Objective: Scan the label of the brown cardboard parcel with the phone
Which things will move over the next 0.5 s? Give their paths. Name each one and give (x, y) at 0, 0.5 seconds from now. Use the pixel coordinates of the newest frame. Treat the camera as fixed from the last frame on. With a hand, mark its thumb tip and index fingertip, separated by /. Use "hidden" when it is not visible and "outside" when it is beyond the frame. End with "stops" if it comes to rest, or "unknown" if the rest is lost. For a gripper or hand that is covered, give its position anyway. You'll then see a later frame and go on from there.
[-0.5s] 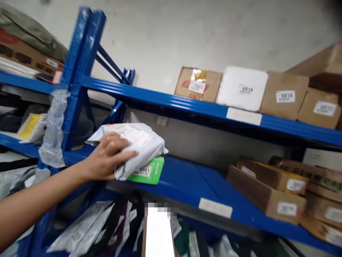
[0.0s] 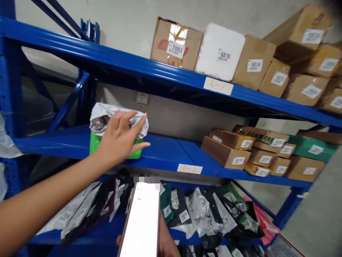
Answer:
smartphone: (142, 220) (135, 235)
left hand: (146, 142)/(144, 119) (134, 198)/(133, 208)
right hand: outside/(140, 201) (148, 231)/(140, 215)

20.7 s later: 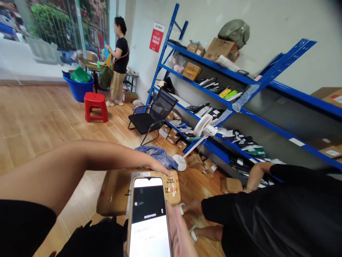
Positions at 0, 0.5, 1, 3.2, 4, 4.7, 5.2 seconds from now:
smartphone: (150, 218) (151, 217) (149, 217) (171, 233) (132, 207) (133, 203) (134, 202)
long brown cardboard parcel: (134, 193) hidden hidden (125, 219) (140, 178) (143, 173) (144, 171)
right hand: (176, 200)/(156, 198) (174, 205)/(161, 200) (173, 202)/(158, 198) (170, 224)/(166, 217) (151, 185)/(124, 194) (151, 182)/(128, 189) (152, 181)/(129, 190)

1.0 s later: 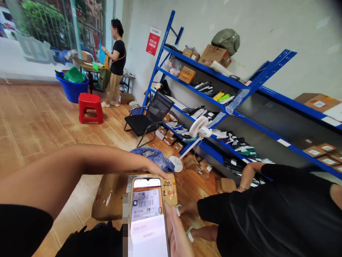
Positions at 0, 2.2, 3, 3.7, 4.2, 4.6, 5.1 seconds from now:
smartphone: (148, 218) (168, 234) (130, 209) (131, 205) (133, 204) (135, 204) (134, 215)
long brown cardboard parcel: hidden (123, 221) (137, 180) (140, 175) (142, 173) (141, 175) (140, 183)
right hand: (172, 202)/(157, 199) (167, 225)/(164, 218) (149, 187)/(122, 196) (149, 184)/(126, 192) (150, 183)/(127, 192) (146, 186)/(143, 187) (142, 188)/(140, 190)

